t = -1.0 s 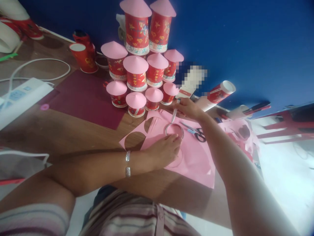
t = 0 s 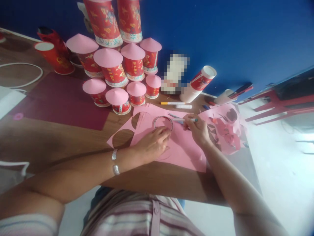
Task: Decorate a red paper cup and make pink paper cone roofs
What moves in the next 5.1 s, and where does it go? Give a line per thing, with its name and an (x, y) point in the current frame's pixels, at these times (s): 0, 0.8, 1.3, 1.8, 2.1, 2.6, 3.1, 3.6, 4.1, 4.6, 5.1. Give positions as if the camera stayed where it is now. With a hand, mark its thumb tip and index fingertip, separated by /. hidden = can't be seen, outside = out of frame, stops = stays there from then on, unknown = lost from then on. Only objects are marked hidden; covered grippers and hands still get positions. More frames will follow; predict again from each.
white marker pen with teal end: (185, 121) (185, 140) (194, 140) (193, 140) (191, 141) (191, 142) (182, 149) (181, 150) (170, 147) (166, 145) (176, 145)
left hand: (170, 147)/(170, 136) (168, 145)/(171, 135) (167, 142)/(170, 135) (160, 140)/(168, 137) (161, 139)/(168, 136) (158, 129)/(174, 117) (158, 131)/(177, 121) (160, 132)/(174, 123) (158, 130)/(175, 123) stops
right hand: (185, 116)/(185, 124) (183, 139)/(181, 140) (196, 140)/(192, 141) (194, 141)/(191, 140) (191, 141)/(189, 141) (191, 141)/(189, 141) (182, 150)/(180, 151) (181, 152)/(179, 152) (169, 151)/(166, 148) (165, 149)/(163, 147) (175, 149)/(172, 145)

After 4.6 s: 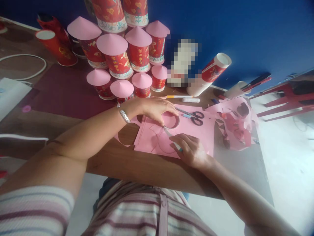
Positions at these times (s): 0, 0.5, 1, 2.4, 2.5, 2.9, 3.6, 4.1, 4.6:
white marker pen with teal end: (173, 139) (183, 139) (191, 136) (182, 104) (181, 105) (179, 107) (164, 98) (150, 121) (152, 124)
left hand: (163, 124)/(180, 118) (164, 124)/(180, 118) (164, 124)/(179, 119) (165, 123)/(176, 114) (165, 123)/(176, 113) (165, 116)/(173, 108) (163, 99)/(166, 101) (154, 120)/(156, 121) (154, 123)/(157, 122)
right hand: (172, 144)/(169, 141) (182, 143)/(179, 140) (190, 138)/(187, 135) (166, 126)/(177, 102) (166, 126)/(176, 103) (166, 125)/(174, 106) (168, 126)/(180, 101) (166, 126)/(176, 104) (166, 126)/(173, 106)

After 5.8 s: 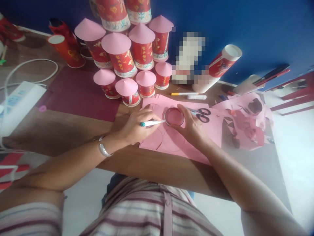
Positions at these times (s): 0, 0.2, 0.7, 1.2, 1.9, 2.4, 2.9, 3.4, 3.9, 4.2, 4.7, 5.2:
white marker pen with teal end: (153, 123) (156, 126) (158, 125) (150, 117) (164, 83) (163, 93) (164, 94) (167, 96) (169, 99) (169, 99) (171, 101) (172, 100)
light blue pen cap: (193, 113) (193, 113) (193, 113) (193, 113) (193, 113) (193, 113) (193, 108) (194, 101) (191, 104) (190, 104) (185, 106) (186, 107)
left hand: (160, 122)/(159, 124) (162, 126)/(163, 126) (164, 127)/(165, 126) (159, 117)/(159, 117) (177, 86)/(174, 89) (172, 94)/(170, 97) (171, 94)/(170, 96) (172, 98)/(172, 96) (175, 102)/(175, 99) (176, 102)/(175, 100) (180, 104)/(178, 106) (182, 103)/(180, 106)
right hand: (171, 123)/(177, 105) (171, 123)/(177, 105) (171, 122)/(177, 105) (172, 123)/(176, 105) (192, 98)/(189, 92) (196, 95)/(192, 95) (197, 114)/(192, 117) (194, 102)/(194, 100) (191, 105)/(191, 103) (192, 105)/(192, 103) (189, 106)/(187, 106) (185, 108)/(183, 108)

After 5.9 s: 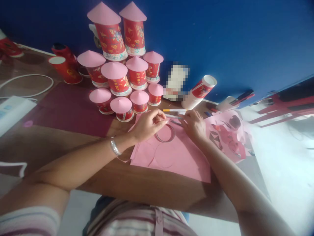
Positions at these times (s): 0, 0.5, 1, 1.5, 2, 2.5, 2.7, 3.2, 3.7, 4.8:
white marker pen with teal end: (178, 117) (171, 114) stops
thin roll of tape: (165, 133) (166, 133) (147, 133) (105, 133) (111, 130) (105, 128) (102, 127) stops
black-handled scissors: (179, 125) (179, 125) (179, 125) (179, 125) (179, 125) (179, 125) (179, 125) (179, 125) (189, 130) (189, 125)
left hand: (169, 123)/(165, 121) (161, 145)/(169, 126) (147, 145)/(150, 121) (109, 142)/(105, 125) (111, 133)/(117, 123) (100, 133)/(96, 133) (101, 132)/(99, 131) (161, 135)/(163, 136) (164, 136)/(165, 125) (150, 128)/(151, 126)
right hand: (182, 118)/(180, 116) (180, 134)/(176, 130) (183, 138)/(180, 135) (184, 139)/(182, 132) (192, 137)/(192, 133) (196, 137)/(193, 133) (197, 135)/(194, 132) (196, 130)/(191, 126) (194, 131)/(188, 126) (191, 131)/(188, 123)

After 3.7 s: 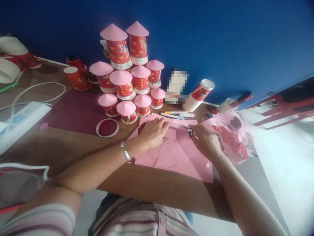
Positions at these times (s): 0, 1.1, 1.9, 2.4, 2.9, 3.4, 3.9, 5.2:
black-handled scissors: (188, 129) (189, 125) (188, 125) (188, 124) (188, 125) (190, 125) (189, 127) (178, 164)
pink paper sheet with circular cutouts: (174, 146) (174, 146) (174, 145) (175, 144) (175, 144) (176, 141) (178, 138) (160, 132)
left hand: (166, 137)/(166, 126) (153, 129)/(153, 127) (154, 141)/(159, 144) (164, 138)/(162, 131) (167, 130)/(163, 126) (169, 132)/(161, 125) (172, 122)/(170, 133) (164, 135)/(143, 150)
right hand: (195, 132)/(189, 127) (192, 132)/(189, 124) (191, 131)/(189, 124) (191, 132)/(189, 123) (191, 131)/(189, 124) (192, 132)/(191, 124) (191, 133)/(189, 125) (179, 185)/(171, 167)

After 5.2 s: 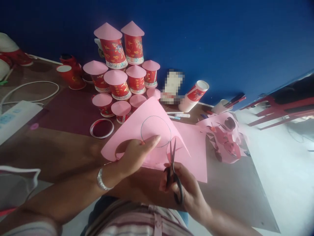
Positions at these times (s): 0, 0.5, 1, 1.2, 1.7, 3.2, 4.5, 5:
black-handled scissors: (172, 165) (172, 163) (167, 162) (167, 161) (168, 160) stops
pink paper sheet with circular cutouts: (155, 133) (156, 138) (156, 143) (156, 142) (156, 142) hidden (153, 137) hidden
right hand: (172, 186)/(165, 168) (174, 172)/(166, 165) (169, 170)/(162, 165) (169, 169)/(162, 167) (167, 169)/(162, 167) (167, 166)/(164, 164) stops

